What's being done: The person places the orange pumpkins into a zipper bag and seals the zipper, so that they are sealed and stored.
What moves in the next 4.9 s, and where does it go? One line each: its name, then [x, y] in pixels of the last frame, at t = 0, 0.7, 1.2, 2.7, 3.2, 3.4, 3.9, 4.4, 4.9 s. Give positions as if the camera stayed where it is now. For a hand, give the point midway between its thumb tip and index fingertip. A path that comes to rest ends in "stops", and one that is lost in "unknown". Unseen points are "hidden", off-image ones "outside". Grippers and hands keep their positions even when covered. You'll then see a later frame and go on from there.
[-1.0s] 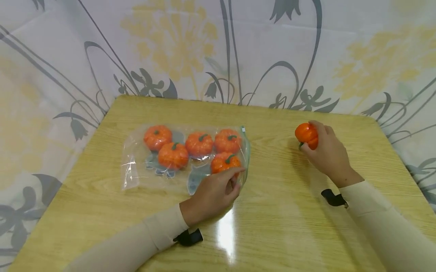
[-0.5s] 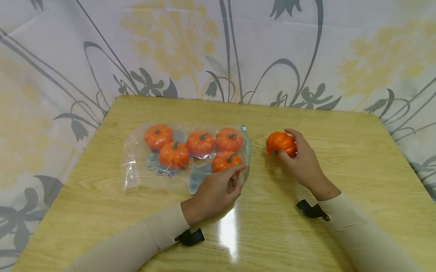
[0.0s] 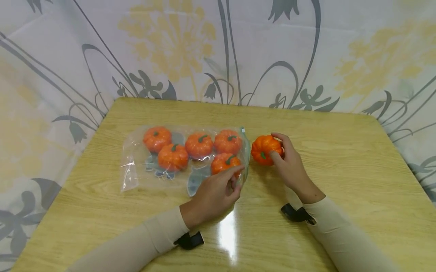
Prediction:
small orange pumpkin: [266, 150] [261, 155] [258, 158] [247, 165] [242, 165] [240, 165] [236, 165] [235, 165] [235, 169]
right hand: [272, 141] [267, 145] [262, 149] [253, 157] [252, 162] [251, 164] [249, 165] [250, 164] [249, 168]

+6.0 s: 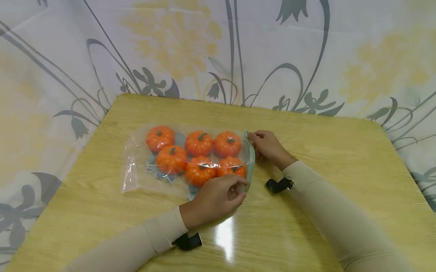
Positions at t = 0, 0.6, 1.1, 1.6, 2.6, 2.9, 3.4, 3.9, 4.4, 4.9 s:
left hand: [249, 189] [238, 144] [242, 130] [242, 134] [243, 130] [243, 129] [243, 126] [243, 123] [242, 118] [241, 115]
right hand: [249, 137] [244, 134] [244, 135] [243, 139] [241, 155] [242, 161] [243, 167] [243, 170] [244, 174] [244, 186]

